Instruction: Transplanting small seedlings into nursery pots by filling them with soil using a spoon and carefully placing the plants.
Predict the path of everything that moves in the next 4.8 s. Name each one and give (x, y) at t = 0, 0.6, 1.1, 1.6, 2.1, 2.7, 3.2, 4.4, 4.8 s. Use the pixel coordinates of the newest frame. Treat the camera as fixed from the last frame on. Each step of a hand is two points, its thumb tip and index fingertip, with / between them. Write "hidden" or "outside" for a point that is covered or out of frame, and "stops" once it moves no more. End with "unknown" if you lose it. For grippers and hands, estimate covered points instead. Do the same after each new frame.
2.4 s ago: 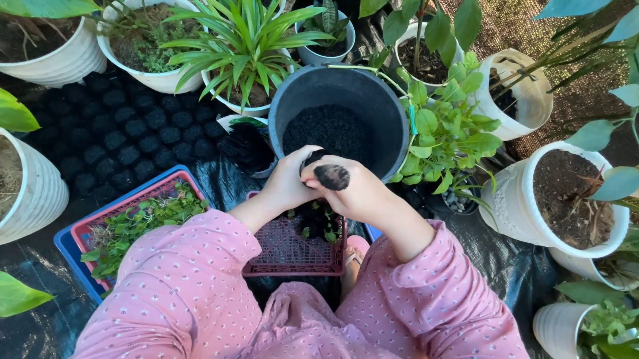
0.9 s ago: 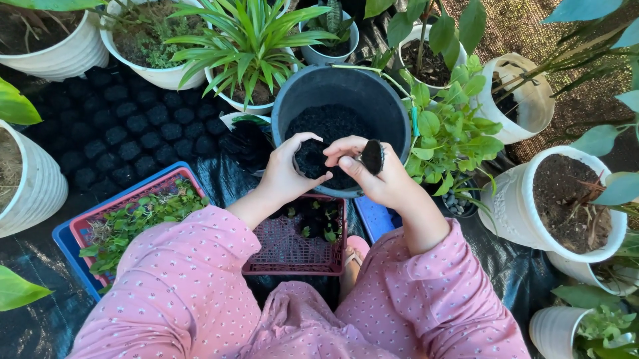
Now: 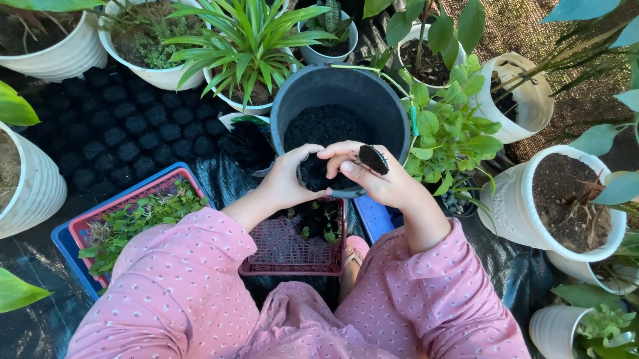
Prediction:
small black nursery pot with soil: (316, 173) (315, 173) (311, 171) (312, 169) (315, 174) (312, 163) (310, 161) (296, 168) (286, 182)
metal spoon: (361, 162) (363, 158) (381, 147) (364, 138) (356, 133) (327, 172) (332, 175) (380, 122) (342, 163)
left hand: (331, 192)/(326, 151) (329, 192)/(327, 150) (324, 181)/(322, 150) (323, 178)/(323, 149) (328, 191)/(330, 154) (328, 185)/(324, 148) (327, 181)/(319, 142) (309, 186)/(307, 150) (300, 195)/(298, 160)
right hand: (343, 161)/(322, 158) (347, 158)/(327, 154) (374, 146)/(354, 129) (348, 140)/(338, 136) (340, 137)/(329, 136) (306, 175)/(302, 173) (319, 171)/(309, 178) (374, 116)/(364, 121) (348, 168)/(347, 165)

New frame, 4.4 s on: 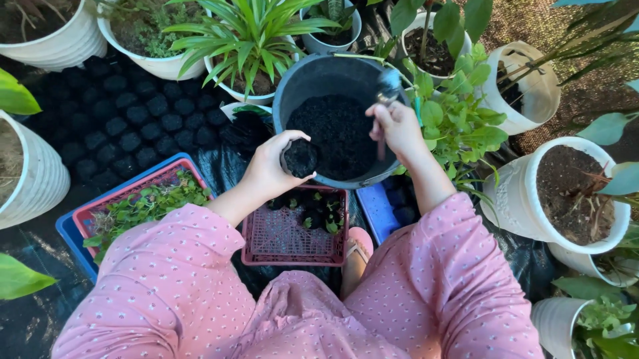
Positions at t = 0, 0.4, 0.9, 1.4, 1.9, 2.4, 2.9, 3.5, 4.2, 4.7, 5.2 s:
small black nursery pot with soil: (300, 159) (289, 172) (281, 188) (219, 183) (149, 210) (100, 188) (115, 174) (134, 163) (231, 182) (264, 182) (267, 181)
metal spoon: (384, 112) (345, 154) (348, 160) (351, 166) (353, 171) stops
small bunch of green seedlings: hidden hidden hidden hidden hidden hidden hidden hidden (267, 222) (286, 243) (314, 246)
left hand: (313, 177)/(311, 140) (303, 186)/(302, 150) (293, 202)/(294, 167) (242, 195)/(227, 155) (180, 213)/(151, 177) (140, 187)/(103, 152) (148, 176)/(115, 137) (166, 170)/(132, 131) (253, 192)/(235, 154) (279, 195)/(271, 163) (280, 193)/(273, 162)
right hand: (378, 106)/(368, 110) (351, 159)/(350, 156) (337, 174)/(336, 173) (286, 123)/(301, 146) (219, 197)/(215, 189) (191, 197)/(191, 195) (174, 195)/(176, 189) (182, 190)/(189, 181) (280, 224)/(281, 216) (296, 247)/(300, 243) (333, 247)/(335, 244)

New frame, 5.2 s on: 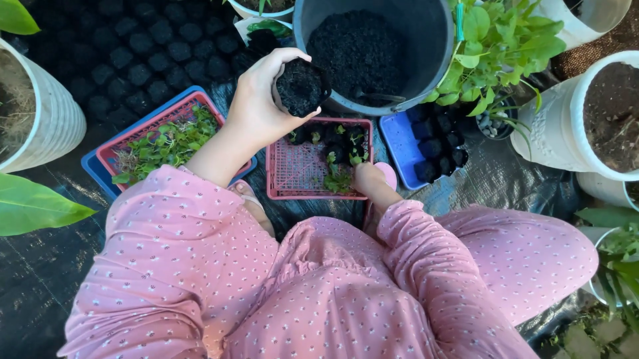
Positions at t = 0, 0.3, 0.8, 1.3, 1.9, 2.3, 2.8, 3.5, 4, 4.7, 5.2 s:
small black nursery pot with soil: (302, 88) (303, 87) (305, 87) (308, 88) (305, 90) (298, 92) (301, 93) (301, 94) (293, 98) (282, 92) (257, 87)
left hand: (316, 105)/(309, 62) (318, 103)/(312, 64) (317, 102)/(314, 64) (320, 103)/(316, 65) (314, 103)/(314, 65) (308, 104)/(306, 67) (303, 103)/(309, 69) (307, 106)/(308, 71) (306, 112)/(302, 75) (288, 109)/(287, 64) (270, 98)/(262, 57)
right hand: (356, 181)/(358, 178) (354, 178)/(347, 179) (352, 182)/(346, 180) (352, 182)/(346, 183) (328, 183)/(327, 186) (331, 180)/(327, 183) (327, 181)/(329, 184) (316, 171)/(312, 171) (312, 171)/(313, 170) (304, 172)/(294, 171) (299, 165)/(293, 164)

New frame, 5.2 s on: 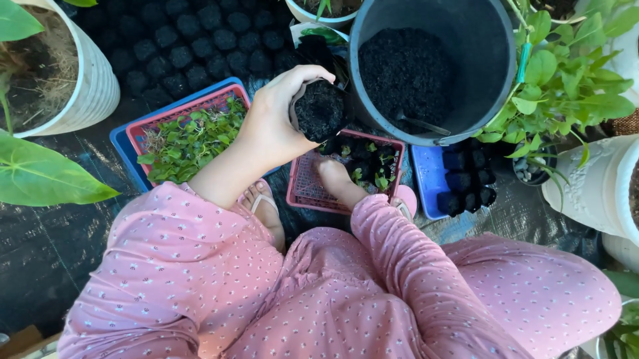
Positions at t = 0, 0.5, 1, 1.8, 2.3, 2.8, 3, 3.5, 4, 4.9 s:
small black nursery pot with soil: (319, 111) (313, 110) (317, 110) (321, 111) (352, 133) (390, 162) (391, 152) (383, 135) (395, 134) (402, 158)
single green seedling with thin stem: hidden hidden hidden hidden (370, 160) (435, 133) (436, 126) (431, 113) (429, 97) (423, 106)
left hand: (330, 123)/(333, 82) (310, 129)/(324, 81) (325, 123)/(330, 82) (336, 129)/(336, 87) (362, 169)/(364, 108) (395, 213)/(418, 154) (399, 205)/(419, 148) (381, 181)/(398, 136) (406, 184)/(434, 121) (401, 183)/(436, 135)
right hand: (324, 172)/(317, 170) (301, 158)/(297, 159) (339, 186)/(341, 183) (336, 189)/(338, 189) (381, 158)/(380, 151) (439, 142)/(444, 153) (437, 137)/(436, 146) (434, 119)/(436, 113) (437, 122)/(432, 121) (424, 119)/(422, 114)

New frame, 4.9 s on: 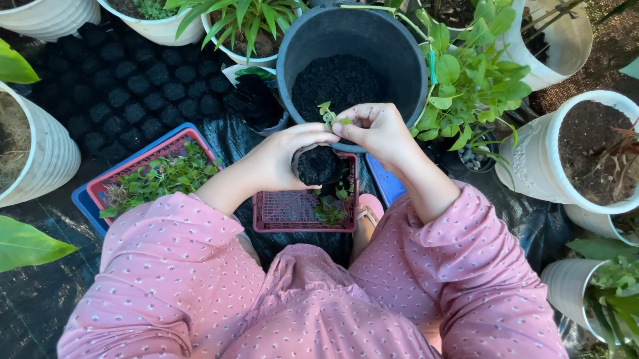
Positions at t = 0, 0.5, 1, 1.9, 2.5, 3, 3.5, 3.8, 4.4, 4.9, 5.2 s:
small black nursery pot with soil: (316, 165) (310, 155) (314, 151) (319, 157) (319, 158) (321, 157) (312, 153) (315, 153) (314, 150) (318, 148) (317, 145)
metal spoon: (350, 135) (350, 135) (350, 135) (350, 135) (350, 135) (350, 135) (350, 135) (353, 132) (356, 128) (361, 126) (374, 64)
single green seedling with thin stem: (329, 118) (356, 101) (352, 123) (312, 156) (299, 153) (296, 153) (285, 148) (289, 149) (288, 145) (293, 143) (294, 140)
left hand: (323, 187)/(340, 140) (323, 182)/(334, 135) (327, 176)/(330, 128) (328, 182)/(333, 132) (325, 184)/(331, 145) (327, 183)/(335, 135) (319, 180)/(328, 132) (320, 179)/(330, 132) (320, 175)/(330, 129) (326, 174)/(334, 126) (326, 172)/(333, 124)
right hand: (334, 128)/(331, 125) (359, 108)/(361, 101) (352, 129)/(357, 131) (320, 155)/(319, 154) (311, 160)/(314, 154) (337, 139)/(342, 121) (351, 128)/(354, 126) (355, 133)/(351, 127) (371, 131)/(364, 129) (375, 124)/(369, 124) (377, 77)/(372, 67)

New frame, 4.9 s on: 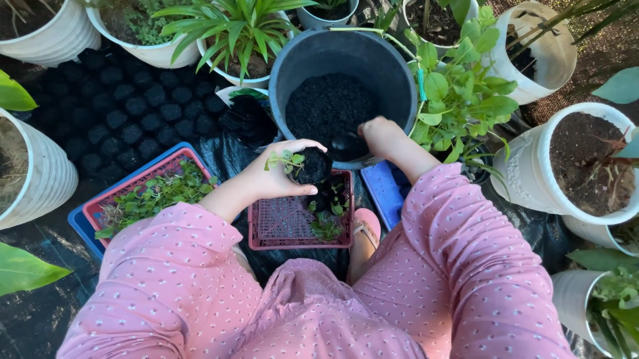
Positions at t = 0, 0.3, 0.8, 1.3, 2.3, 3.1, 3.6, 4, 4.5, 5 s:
metal spoon: (354, 142) (364, 83) (391, 94) (355, 162) (375, 142) (358, 142) (363, 137) (379, 129) (348, 129) (356, 177)
right hand: (369, 139)/(363, 139) (369, 94)/(363, 85) (369, 104)/(377, 93) (330, 151)/(334, 158) (349, 142)/(351, 141) (341, 148)/(333, 143) (345, 147)/(339, 137) (350, 145)/(358, 135) (323, 148)/(330, 144) (325, 163)/(326, 159)

